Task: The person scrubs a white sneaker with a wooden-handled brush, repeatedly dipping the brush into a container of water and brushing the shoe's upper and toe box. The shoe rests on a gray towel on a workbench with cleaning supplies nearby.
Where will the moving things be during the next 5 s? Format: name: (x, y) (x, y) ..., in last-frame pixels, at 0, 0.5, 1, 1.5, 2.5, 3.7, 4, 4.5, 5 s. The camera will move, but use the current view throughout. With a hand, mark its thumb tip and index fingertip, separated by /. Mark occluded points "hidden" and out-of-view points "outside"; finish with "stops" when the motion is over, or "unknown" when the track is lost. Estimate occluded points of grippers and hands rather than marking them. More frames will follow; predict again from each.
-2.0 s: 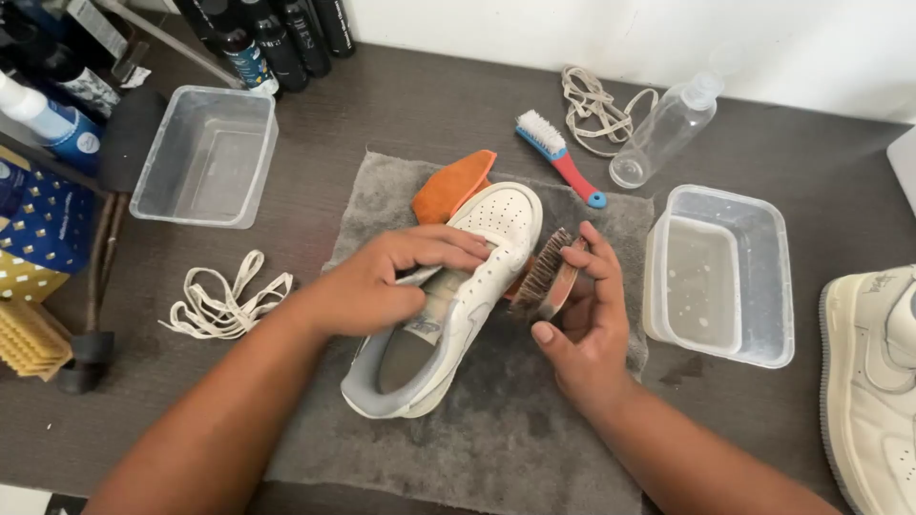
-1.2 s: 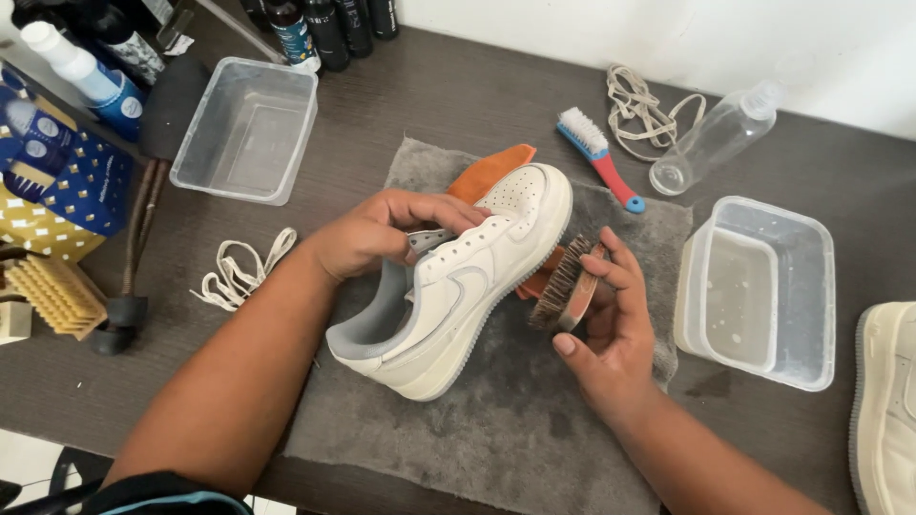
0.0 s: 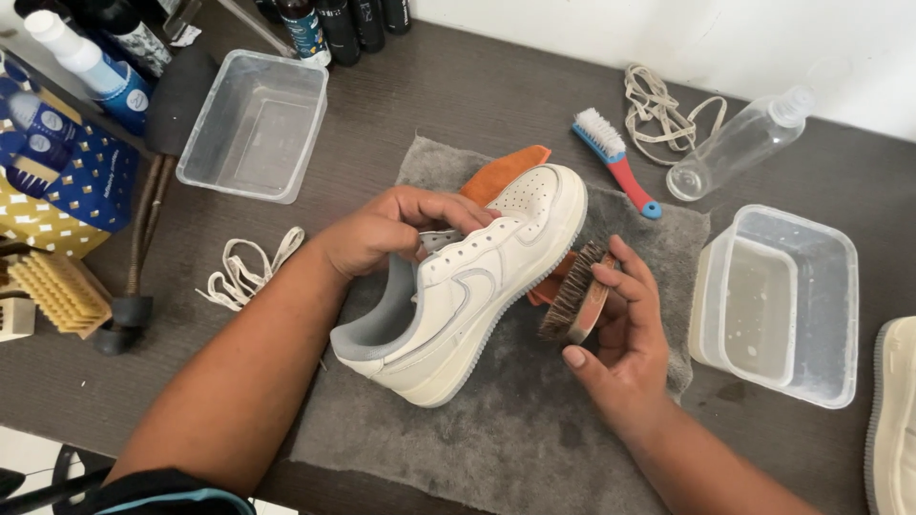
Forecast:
wooden brush with dark bristles: (577, 295) (575, 294) (572, 296) (571, 296) (568, 298) (565, 297) (563, 300) (570, 305) (546, 366)
right hand: (572, 349)/(598, 273) (568, 348)/(596, 272) (566, 350)/(594, 274) (562, 351)/(591, 273) (561, 353)/(588, 274) (557, 353)/(584, 276) (557, 356)/(582, 276) (536, 371)/(582, 297) (518, 436)/(547, 348)

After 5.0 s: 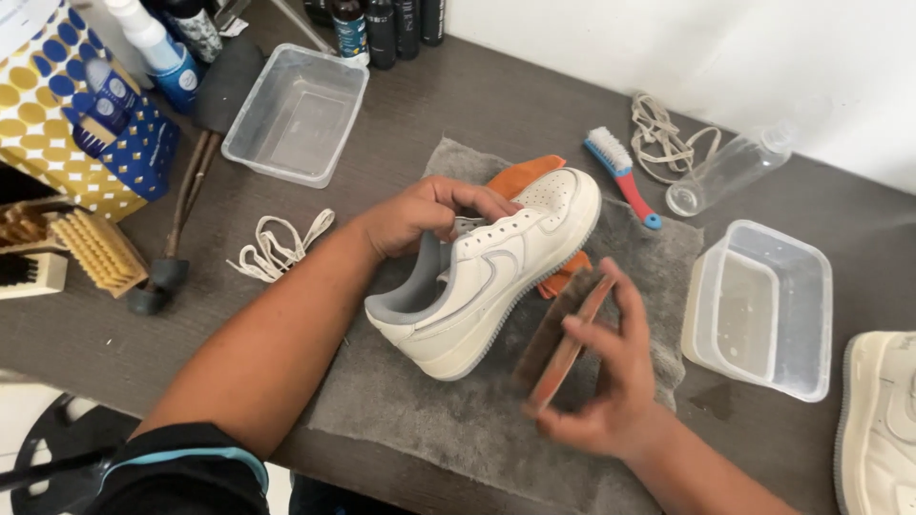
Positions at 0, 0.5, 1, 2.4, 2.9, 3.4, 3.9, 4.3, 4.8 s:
white sneaker with gray lining: (487, 275) (480, 271) (471, 272) (468, 271) (465, 271) (467, 271) stops
wooden brush with dark bristles: (564, 340) (849, 285) (779, 297) (742, 312) (741, 313) (740, 313) (801, 276) (839, 249) (837, 248)
left hand: (444, 240)/(506, 222) (456, 229)/(494, 221) (433, 238)/(487, 226) (426, 247)/(485, 230) (421, 245)/(479, 230) (425, 245)/(484, 229) (435, 239)/(492, 228) stops
right hand: (534, 405)/(568, 323) (810, 363)/(867, 255) (769, 354)/(760, 280) (725, 369)/(724, 298) (724, 368)/(722, 297) (723, 368)/(724, 298) (768, 343)/(791, 257) (791, 319)/(823, 239) (785, 311)/(824, 236)

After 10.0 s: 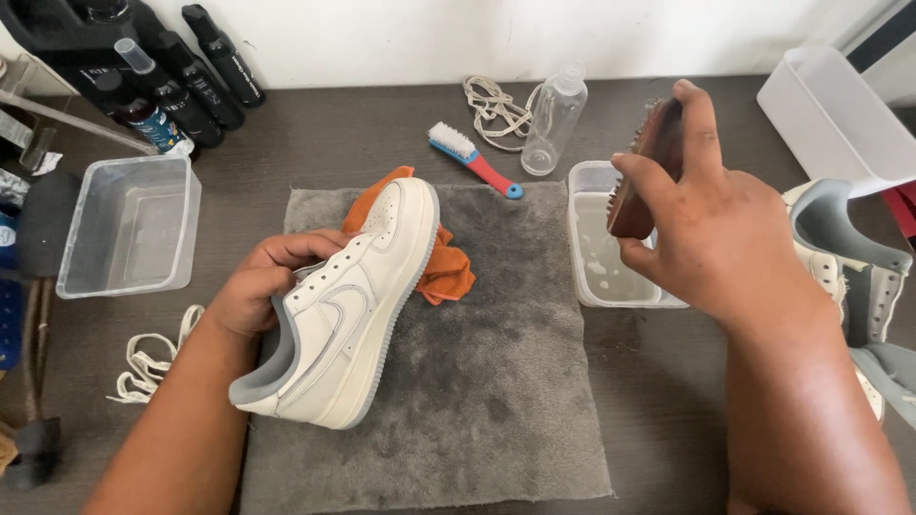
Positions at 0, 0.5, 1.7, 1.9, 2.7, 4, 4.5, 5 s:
wooden brush with dark bristles: (646, 169) (646, 168) (649, 165) (650, 166) (677, 134) (731, 104) (728, 105) (718, 111)
right hand: (634, 250)/(627, 164) (635, 250)/(628, 164) (639, 246)/(631, 162) (639, 247)/(632, 161) (647, 203)/(655, 132) (661, 157)/(701, 103) (641, 164)/(771, 64) (640, 165)/(750, 58)

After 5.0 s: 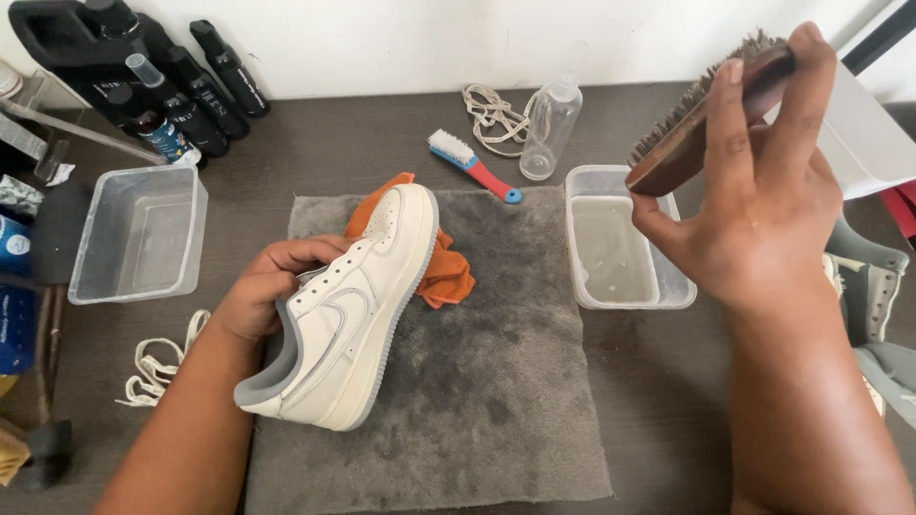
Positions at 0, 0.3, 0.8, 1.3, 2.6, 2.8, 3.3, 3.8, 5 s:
white sneaker with gray lining: (348, 313) (347, 312) (348, 312) (346, 313) (348, 313) (344, 313) (344, 313) (363, 320) (389, 314)
wooden brush with dark bristles: (707, 116) (701, 117) (648, 163) (643, 172) (644, 179) (641, 183) (659, 160) (469, 295) (412, 411)
left hand: (303, 290)/(347, 265) (300, 292)/(343, 269) (301, 292)/(343, 266) (300, 294)/(344, 267) (300, 296)/(336, 279) (301, 293)/(333, 277) (297, 295)/(331, 279) (335, 288)/(368, 291) (381, 317)/(401, 309)
right hand: (633, 169)/(735, 64) (646, 182)/(691, 83) (631, 237)/(629, 149) (634, 244)/(626, 155) (628, 267)/(626, 165) (625, 265)/(621, 171) (626, 243)/(636, 150) (466, 373)/(465, 249) (410, 466)/(387, 428)

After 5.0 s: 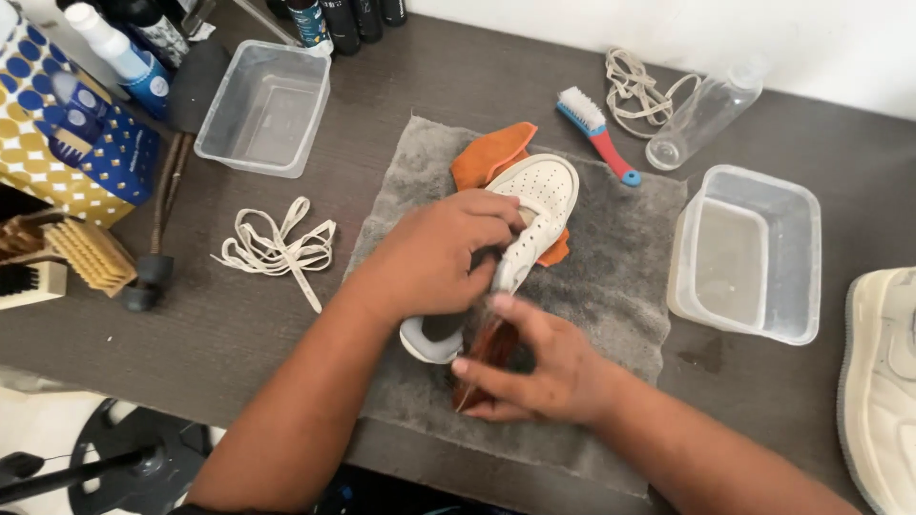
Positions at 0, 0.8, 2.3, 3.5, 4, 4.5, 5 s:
wooden brush with dark bristles: (485, 358) (503, 338) (517, 296) (482, 363) (517, 302) (491, 357) (516, 314)
left hand: (485, 258)/(507, 256) (488, 261)/(512, 259) (505, 269)/(505, 269) (494, 288)/(510, 268) (512, 278)/(527, 269) (492, 276)/(504, 267) (499, 269)/(516, 266)
right hand: (467, 407)/(461, 364) (482, 403)/(498, 335) (502, 384)/(534, 246) (465, 434)/(461, 372) (495, 382)/(531, 261) (470, 431)/(476, 345) (495, 387)/(519, 295)

